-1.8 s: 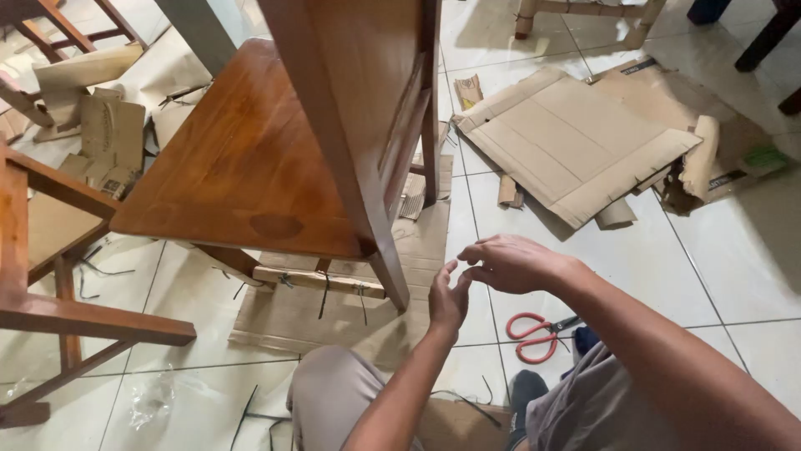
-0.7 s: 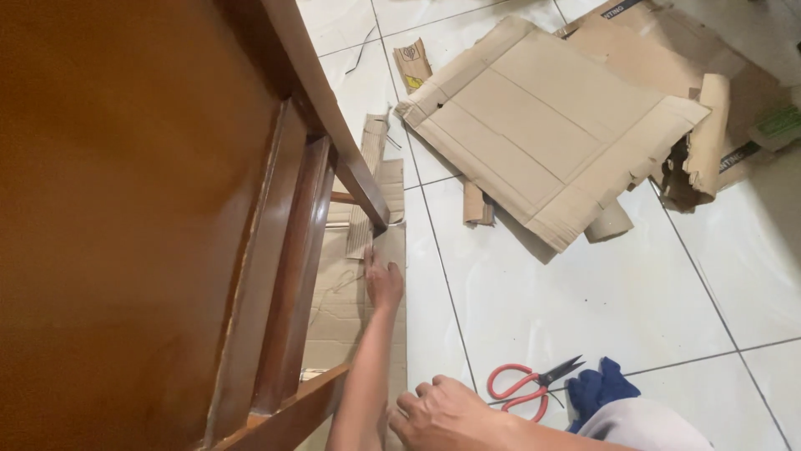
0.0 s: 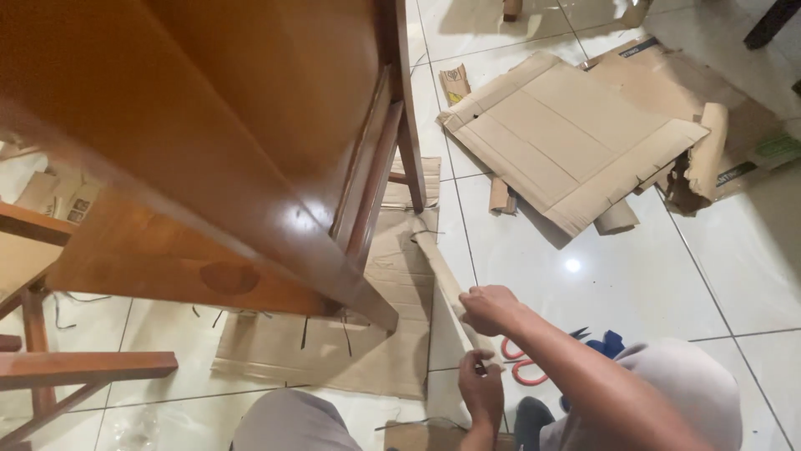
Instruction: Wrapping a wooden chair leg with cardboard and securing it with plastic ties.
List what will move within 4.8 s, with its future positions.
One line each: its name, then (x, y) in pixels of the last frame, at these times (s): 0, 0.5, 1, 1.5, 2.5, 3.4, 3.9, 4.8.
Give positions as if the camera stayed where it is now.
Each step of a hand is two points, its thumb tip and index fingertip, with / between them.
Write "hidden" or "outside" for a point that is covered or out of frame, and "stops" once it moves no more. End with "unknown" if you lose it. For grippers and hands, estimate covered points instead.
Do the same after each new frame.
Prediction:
corrugated cardboard strip: (451, 288) (501, 350) (535, 353) (474, 328) (346, 344) (384, 320) (407, 324) (387, 294)
knotted black plastic tie loop: (423, 233) (479, 270) (509, 278) (540, 286) (489, 353) (516, 328) stops
left hand: (492, 372)/(491, 357) outside outside (473, 394)/(473, 378) (400, 346)/(398, 352) (442, 367)/(415, 353) (391, 356)/(365, 331) (365, 311)/(360, 307)
right hand: (464, 318)/(475, 308) (478, 302)/(489, 280) (546, 264)/(545, 255) (550, 285)/(558, 297) (497, 358)/(489, 360) (391, 372)/(385, 359) (419, 340)/(406, 337) (402, 297)/(399, 278)

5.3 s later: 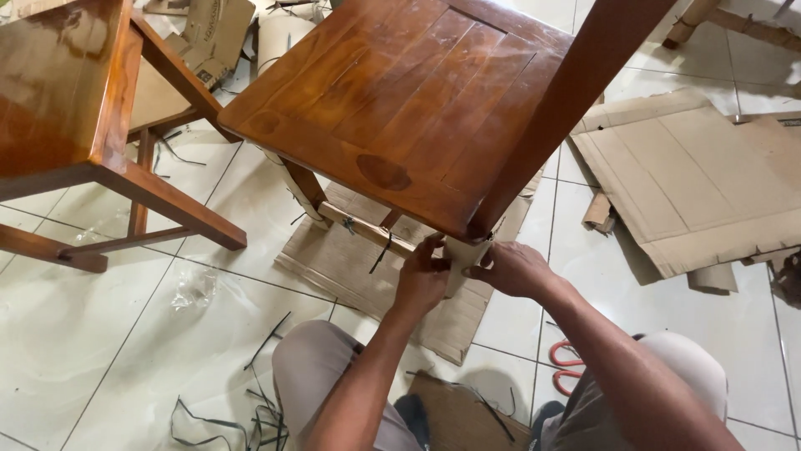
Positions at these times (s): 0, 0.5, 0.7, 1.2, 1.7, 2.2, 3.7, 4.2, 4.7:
corrugated cardboard strip: (463, 261) (470, 251) (471, 251) (477, 248) (477, 248) (479, 252) (483, 253) (477, 257) (475, 258)
left hand: (447, 263)/(444, 239) (498, 263)/(471, 235) (504, 260)/(472, 230) (506, 253)/(487, 235) (501, 254)/(490, 242) (503, 253)/(492, 251) (474, 246)/(476, 225) (496, 276)/(455, 230) (493, 276)/(461, 239)
right hand: (469, 273)/(486, 268) (479, 266)/(487, 265) (484, 259)/(486, 261) (475, 273)/(491, 267) (477, 276)/(488, 258) (497, 275)/(504, 268) (475, 266)/(492, 241) (469, 275)/(498, 242) (483, 273)/(496, 254)

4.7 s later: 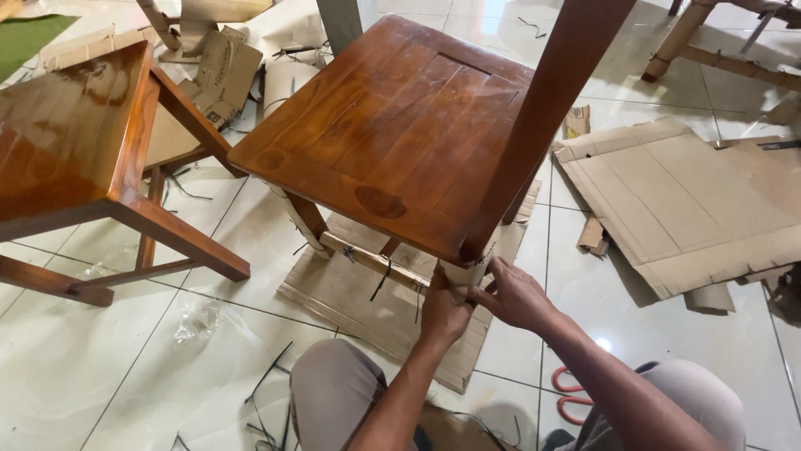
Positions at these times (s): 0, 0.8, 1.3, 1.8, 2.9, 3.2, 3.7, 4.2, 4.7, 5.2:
corrugated cardboard strip: (462, 277) (457, 287) (469, 287) (466, 291) (456, 294) stops
black plastic tie: hidden hidden hidden hidden hidden hidden hidden (265, 413) (301, 377) (364, 367)
left hand: (481, 295)/(451, 261) (476, 316)/(433, 274) (474, 310)/(452, 286) (472, 320)/(443, 285) (406, 364)/(394, 343) (377, 384)/(366, 365) (336, 432)/(327, 425) (302, 434)/(291, 425) (315, 408)/(304, 387) (352, 400)/(356, 390)
right hand: (472, 293)/(484, 275) (470, 313)/(492, 280) (467, 307)/(485, 301) (466, 319)/(493, 304) (434, 400)/(453, 373) (407, 401)/(417, 378) (391, 416)/(391, 396) (409, 410)/(414, 396) (392, 398)/(394, 387) (368, 347)/(366, 359)

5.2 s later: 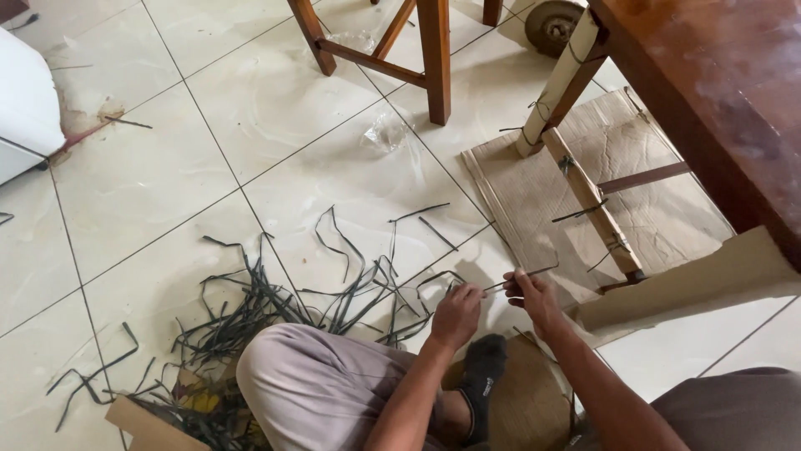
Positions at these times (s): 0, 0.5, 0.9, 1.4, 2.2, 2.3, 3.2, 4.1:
black plastic tie: (503, 283) (504, 265) (499, 280) (498, 276) (480, 280) (478, 280) (476, 292) (474, 283)
left hand: (476, 301)/(484, 296) (441, 287)/(439, 288) (476, 298)/(472, 301) (483, 318)/(480, 312) (484, 296)/(483, 291) (484, 295)/(481, 291) (474, 282)/(467, 287) (484, 288)/(476, 288)
right hand: (518, 270)/(506, 278) (555, 257)/(553, 264) (513, 271)/(508, 274) (503, 280)/(503, 276) (487, 298)/(487, 291) (483, 301)/(486, 295) (482, 307)/(490, 316) (483, 298)/(486, 306)

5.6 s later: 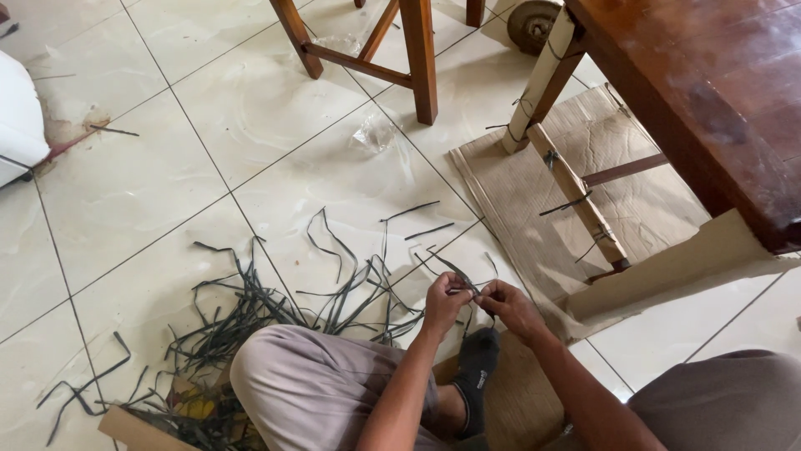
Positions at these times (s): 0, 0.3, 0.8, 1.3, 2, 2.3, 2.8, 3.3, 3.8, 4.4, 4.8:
corrugated cardboard strip: (676, 269) (676, 269) (676, 269) (676, 269) (676, 269) (676, 269) (676, 269) (676, 269) (688, 272) (700, 252) (703, 255)
black plastic tie: (473, 288) (473, 288) (473, 287) (491, 273) (578, 200) (544, 249) (573, 285) (625, 301) (717, 305) (782, 276) (754, 266)
black plastic tie: hidden hidden hidden (439, 278) (439, 287) (453, 279) (459, 279) (437, 275) (535, 311) stops
left hand: (471, 293)/(465, 283) (472, 294)/(467, 283) (473, 296)/(469, 282) (454, 301)/(456, 292) (439, 316)/(436, 310) (453, 296)/(451, 293) (477, 296)/(469, 294) (460, 282)/(429, 280) (711, 302)/(677, 238) (743, 273)/(723, 244) (730, 284)/(734, 261)
right hand: (474, 300)/(481, 295) (469, 305)/(478, 298) (476, 295)/(479, 299) (505, 265)/(506, 271) (583, 216)/(580, 225) (553, 248)/(548, 256) (579, 285)/(576, 284) (632, 305)/(633, 301) (723, 303)/(727, 297) (781, 289)/(782, 271) (737, 278)/(750, 265)

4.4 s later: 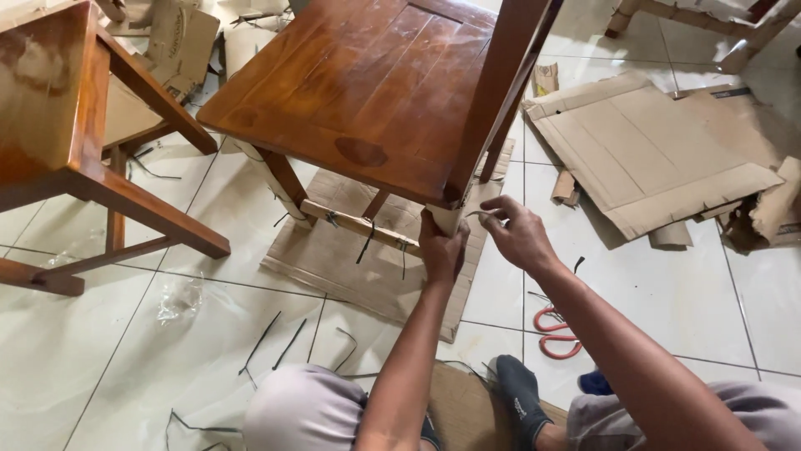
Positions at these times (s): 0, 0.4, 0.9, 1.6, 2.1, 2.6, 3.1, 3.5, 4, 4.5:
black plastic tie: (481, 213) (469, 214) hidden hidden hidden (433, 240) (440, 238) (450, 245) stops
left hand: (469, 221)/(447, 210) (471, 231)/(460, 217) (466, 229)/(456, 212) (418, 213)/(440, 207) (446, 239)/(429, 205) (435, 243)/(440, 237) (436, 236)/(438, 234) (448, 239)/(449, 244) (454, 249)/(452, 250) (449, 263)/(449, 256)
right hand: (484, 222)/(480, 208) (464, 229)/(469, 213) (460, 234)/(459, 207) (425, 227)/(449, 206) (429, 233)/(447, 209) (431, 236)/(449, 213) (444, 236)/(464, 216) (458, 254)/(454, 249) (447, 276)/(443, 271) (453, 251)/(453, 241)

